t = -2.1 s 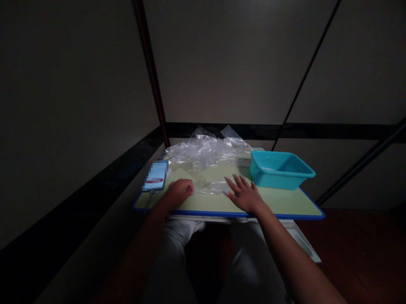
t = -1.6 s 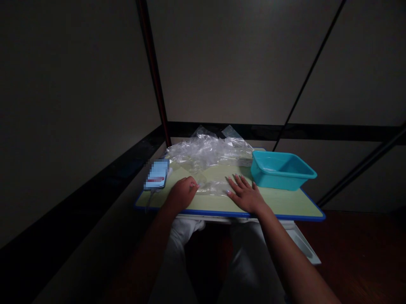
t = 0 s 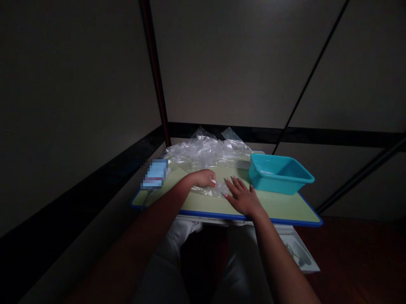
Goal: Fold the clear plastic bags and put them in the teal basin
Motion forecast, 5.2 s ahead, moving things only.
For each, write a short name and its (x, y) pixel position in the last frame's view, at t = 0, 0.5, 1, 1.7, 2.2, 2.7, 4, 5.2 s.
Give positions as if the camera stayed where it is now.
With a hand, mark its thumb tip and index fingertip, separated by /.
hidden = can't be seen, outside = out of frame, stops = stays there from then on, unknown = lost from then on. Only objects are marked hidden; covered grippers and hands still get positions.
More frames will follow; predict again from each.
left hand: (215, 187)/(215, 183) (207, 184)/(203, 181) (221, 186)/(217, 178) (231, 200)/(225, 185) (216, 198)/(213, 183) (212, 196)/(212, 185) (245, 199)/(235, 183) (204, 200)/(201, 186)

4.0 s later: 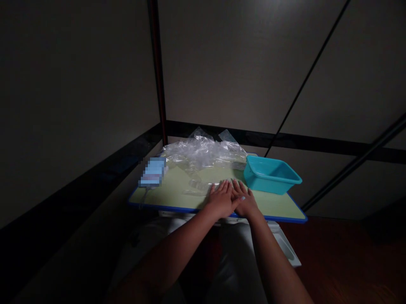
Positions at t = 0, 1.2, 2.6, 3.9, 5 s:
clear plastic bag: (209, 188) (214, 190) (216, 190) stops
left hand: (242, 197)/(232, 183) (202, 198)/(199, 184) (209, 195)/(205, 183) (217, 194)/(213, 182) (212, 192)/(208, 179)

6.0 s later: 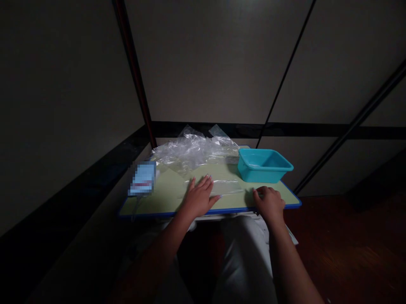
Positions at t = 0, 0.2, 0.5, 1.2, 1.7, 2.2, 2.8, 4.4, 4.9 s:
clear plastic bag: (223, 187) (223, 188) (222, 188) (219, 187) (220, 186) (217, 181) (207, 178) (210, 177) (205, 181)
left hand: (219, 197)/(215, 183) (220, 197)/(215, 184) (219, 196)/(215, 183) (219, 196)/(215, 183) (218, 195)/(214, 183) (220, 197)/(214, 183) (221, 198)/(214, 179) (214, 196)/(216, 190) (196, 174)/(200, 173)
right hand: (254, 189)/(257, 192) (246, 186)/(253, 190) (234, 187)/(246, 188) (230, 188)/(236, 173) (235, 187)/(234, 182) (228, 173)/(225, 172) (210, 171)/(211, 159) unknown

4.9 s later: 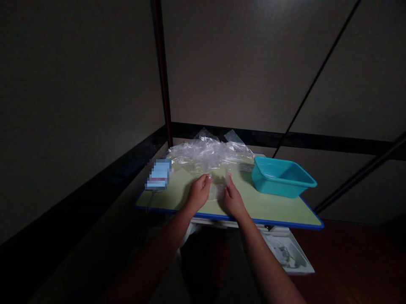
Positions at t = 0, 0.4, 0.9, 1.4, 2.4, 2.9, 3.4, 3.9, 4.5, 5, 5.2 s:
clear plastic bag: (217, 185) (210, 185) (211, 184) (206, 187) (203, 189) (208, 190) stops
left hand: (209, 176)/(213, 176) (204, 169)/(206, 178) (207, 182)/(206, 179) (198, 185)/(196, 177) (192, 188)/(193, 182) (204, 191)/(207, 181) (207, 194)/(208, 182) (207, 195)/(208, 182) stops
right hand: (225, 188)/(225, 172) (224, 195)/(219, 176) (221, 193)/(221, 175) (220, 198)/(216, 178) (220, 199)/(211, 179) (219, 199)/(209, 181) (223, 201)/(212, 184) (215, 209)/(210, 193) (219, 211)/(216, 194) (215, 193)/(214, 183) (219, 197)/(218, 182)

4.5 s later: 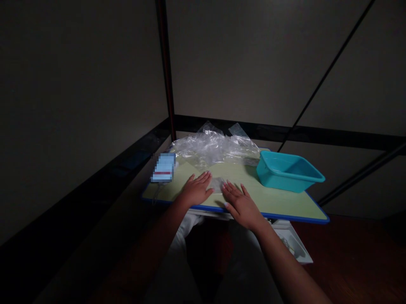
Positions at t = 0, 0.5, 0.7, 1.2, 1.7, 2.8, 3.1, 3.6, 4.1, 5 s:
clear plastic bag: (215, 184) (215, 184) (215, 184) (216, 185) (216, 186) (215, 184) (212, 183) (207, 183) (209, 183) (218, 184)
left hand: (213, 189)/(213, 176) (215, 190)/(213, 176) (215, 190)/(213, 175) (215, 190)/(213, 176) (213, 189)/(213, 176) (212, 187)/(212, 174) (205, 185)/(207, 174) (205, 186)/(207, 175) (204, 185)/(207, 174) (217, 189)/(223, 178)
right hand: (225, 204)/(221, 188) (220, 187)/(219, 177) (224, 190)/(223, 176) (229, 204)/(225, 191) (226, 205)/(223, 196) (216, 193)/(223, 181) (216, 193)/(225, 181) (204, 186)/(208, 175) (208, 191)/(216, 176) (215, 190)/(221, 178)

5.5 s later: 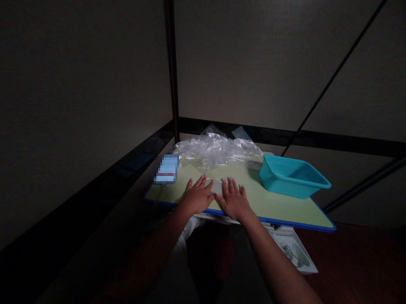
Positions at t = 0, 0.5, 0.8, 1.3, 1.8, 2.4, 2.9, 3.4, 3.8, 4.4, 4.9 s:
clear plastic bag: (216, 187) (222, 189) (223, 189) (223, 189) (225, 189) (227, 183) (233, 191) (242, 195) (241, 195) (236, 193) (237, 194)
left hand: (215, 195)/(214, 181) (221, 195)/(227, 186) (222, 198)/(228, 191) (222, 197)/(227, 189) (223, 200)/(226, 185) (222, 179)/(223, 181) (221, 182)/(221, 179) (249, 208)/(243, 188) (250, 211)/(240, 189) (244, 221)/(236, 188) (245, 213)/(238, 187)

